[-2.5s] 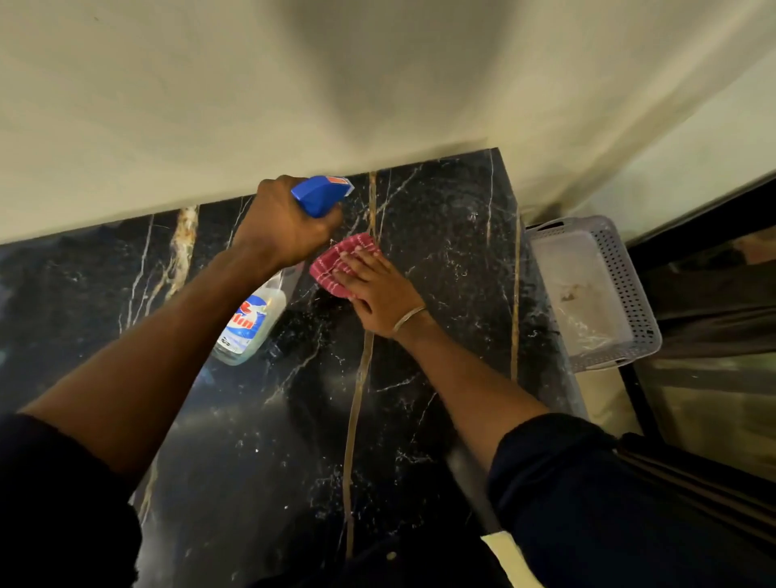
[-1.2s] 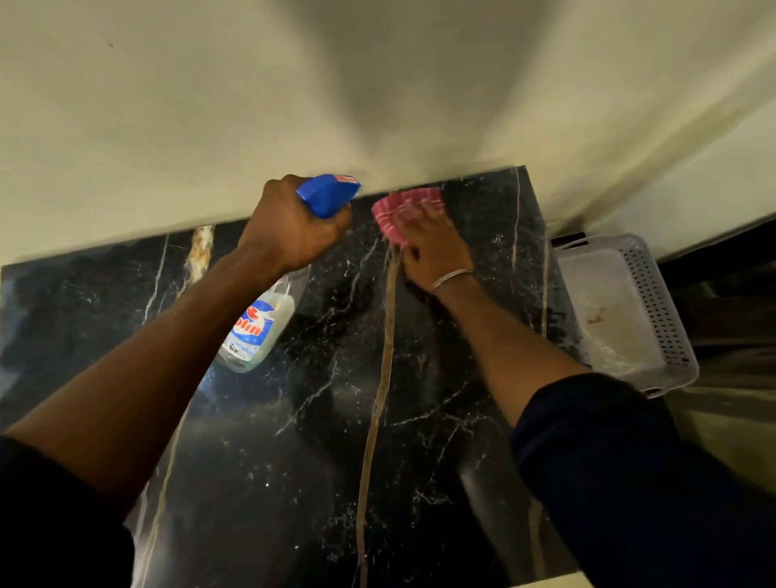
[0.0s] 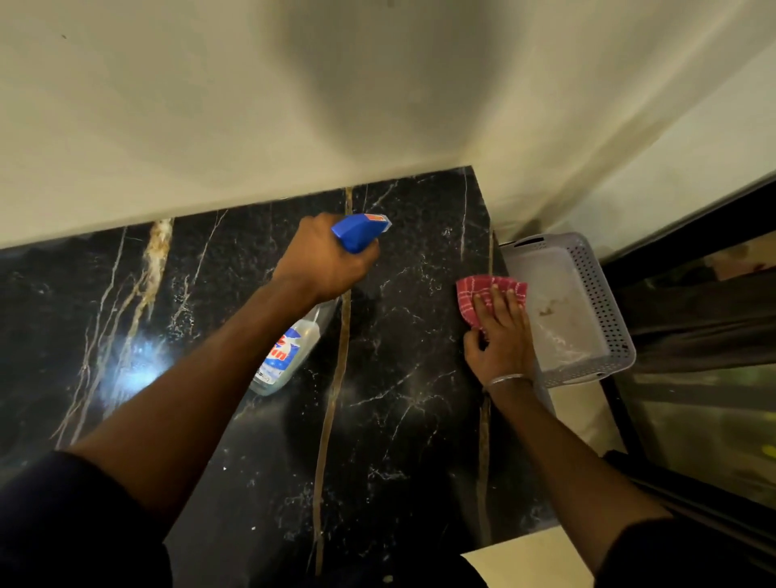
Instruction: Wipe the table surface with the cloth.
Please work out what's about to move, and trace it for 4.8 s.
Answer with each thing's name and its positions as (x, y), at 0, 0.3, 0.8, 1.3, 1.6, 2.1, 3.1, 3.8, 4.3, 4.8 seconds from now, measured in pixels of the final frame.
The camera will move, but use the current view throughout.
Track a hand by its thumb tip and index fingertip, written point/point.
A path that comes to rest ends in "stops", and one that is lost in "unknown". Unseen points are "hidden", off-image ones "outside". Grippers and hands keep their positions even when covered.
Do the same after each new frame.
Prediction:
clear spray cleaner bottle with blue trigger: (309, 321) (319, 351) (361, 375) (374, 413) (395, 450) (386, 491) (353, 491) (360, 427) (410, 386) (393, 332)
red checked cloth: (489, 299) (464, 220) (506, 341) (516, 390) (539, 456) (533, 466) (520, 498) (494, 320) (543, 453) (487, 280)
left hand: (372, 244)/(361, 249) (388, 271)/(373, 281) (436, 300)/(428, 306) (456, 340)/(446, 340) (482, 384)/(474, 380) (484, 436)/(477, 431) (452, 421)/(441, 430) (433, 348)/(417, 365) (492, 323)/(482, 323) (459, 264)/(444, 265)
right hand: (472, 332)/(476, 298) (453, 245)/(455, 213) (497, 381)/(495, 340) (508, 431)/(508, 385) (529, 497)/(531, 452) (516, 501)/(524, 458) (492, 529)/(507, 490) (487, 358)/(485, 320) (533, 494)/(534, 448) (484, 317)/(478, 280)

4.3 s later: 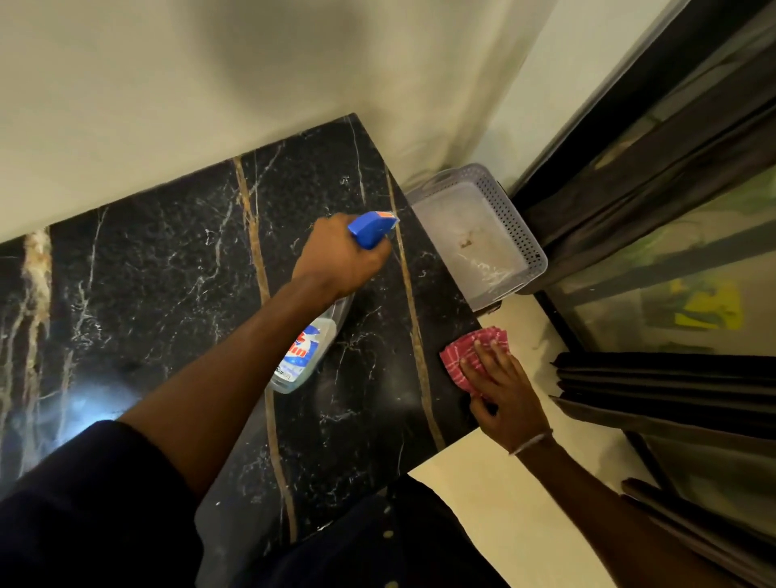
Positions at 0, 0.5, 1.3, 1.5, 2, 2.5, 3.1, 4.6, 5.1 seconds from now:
clear spray cleaner bottle with blue trigger: (324, 318) (301, 277) (238, 228) (236, 233) (190, 225) (96, 279) outside outside outside
red checked cloth: (473, 355) (391, 215) (351, 172) (361, 207) (316, 131) (284, 141) (72, 216) (65, 223) (296, 147)
left hand: (384, 240)/(375, 242) (346, 196)/(335, 202) (275, 144)/(256, 146) (271, 150)/(255, 153) (231, 149)/(205, 148) (126, 185)/(99, 191) outside outside outside
right hand: (472, 393)/(465, 354) (396, 250)/(384, 218) (349, 206)/(341, 172) (360, 241)/(351, 207) (308, 163)/(305, 134) (272, 171)/(271, 140) (70, 253)/(63, 217) (73, 255)/(65, 223) (284, 175)/(296, 146)

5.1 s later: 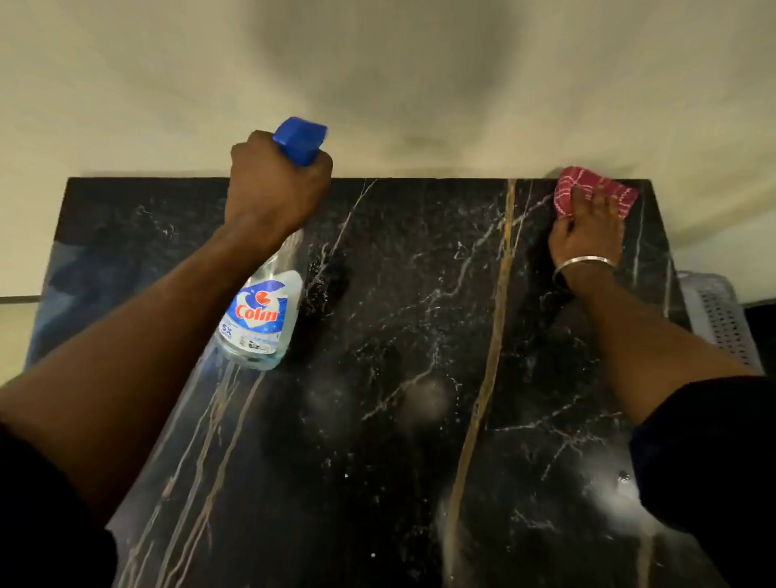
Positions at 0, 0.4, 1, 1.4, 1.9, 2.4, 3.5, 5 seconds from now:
clear spray cleaner bottle with blue trigger: (272, 267) (126, 324) outside outside outside outside outside outside
red checked cloth: (593, 195) (322, 179) (83, 188) (41, 298) outside (6, 547) (17, 432) outside
left hand: (320, 152)/(295, 155) (140, 190)/(126, 211) outside outside outside outside outside outside
right hand: (565, 219)/(584, 193) (303, 212)/(306, 174) (92, 223)/(69, 187) (64, 341)/(25, 311) outside outside (45, 477)/outside outside/(590, 578)

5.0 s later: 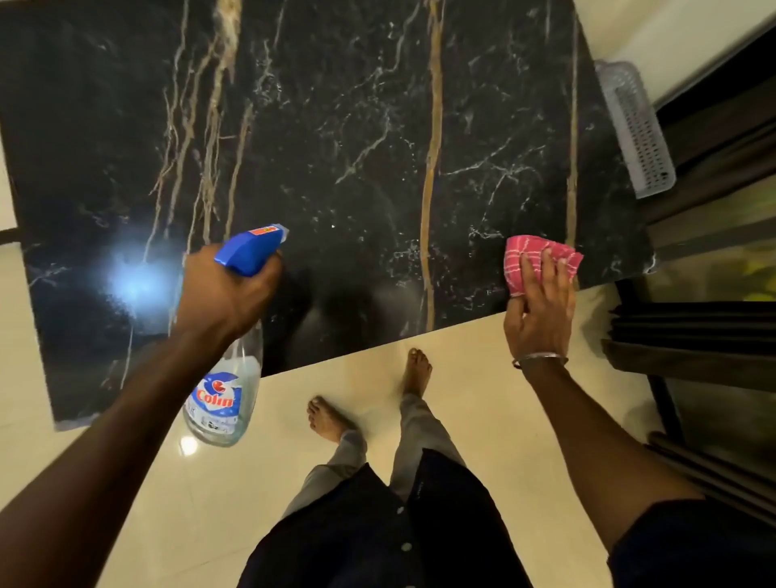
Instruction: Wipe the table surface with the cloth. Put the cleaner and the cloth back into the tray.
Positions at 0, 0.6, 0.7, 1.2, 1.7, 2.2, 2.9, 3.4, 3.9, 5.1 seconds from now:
clear spray cleaner bottle with blue trigger: (233, 352) (253, 337) (261, 338) (400, 242) (455, 154) (451, 103) (302, 88) (168, 89) (132, 83) (269, 27)
red checked cloth: (540, 263) (392, 297) (378, 303) (634, 234) (607, 136) outside (289, 202) (550, 133) (316, 149) (398, 53)
left hand: (274, 250)/(266, 259) (303, 228)/(292, 232) (312, 229)/(302, 234) (443, 159)/(439, 172) (497, 69)/(475, 92) outside/(461, 27) outside outside outside outside
right hand: (519, 294)/(530, 258) (375, 339)/(373, 290) (369, 346)/(361, 298) (612, 262)/(620, 231) (586, 169)/(590, 129) (544, 20)/outside (287, 272)/(261, 218) (522, 164)/(537, 135) (321, 204)/(303, 155) (411, 96)/(400, 42)

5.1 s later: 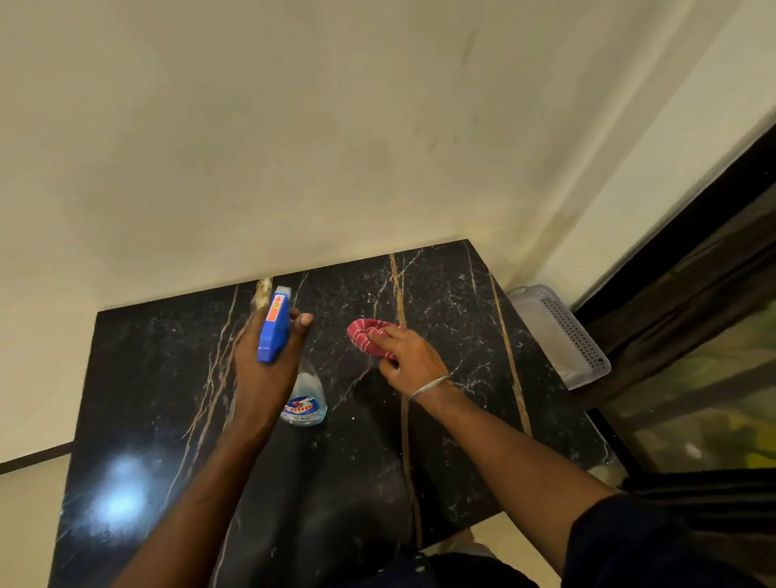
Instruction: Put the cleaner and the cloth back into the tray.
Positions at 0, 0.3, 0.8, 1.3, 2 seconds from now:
clear spray cleaner bottle with blue trigger: (295, 370) (435, 303) (599, 267) (556, 302) (563, 312)
red checked cloth: (371, 337) (480, 291) (589, 285) (555, 320) (553, 328)
left hand: (307, 318)/(300, 320) (461, 258)/(442, 256) (621, 243)/(601, 233) (573, 291)/(552, 284) (581, 318)/(553, 293)
right hand: (382, 360)/(372, 331) (487, 315)/(485, 284) (593, 308)/(589, 289) (560, 338)/(550, 322) (559, 351)/(556, 326)

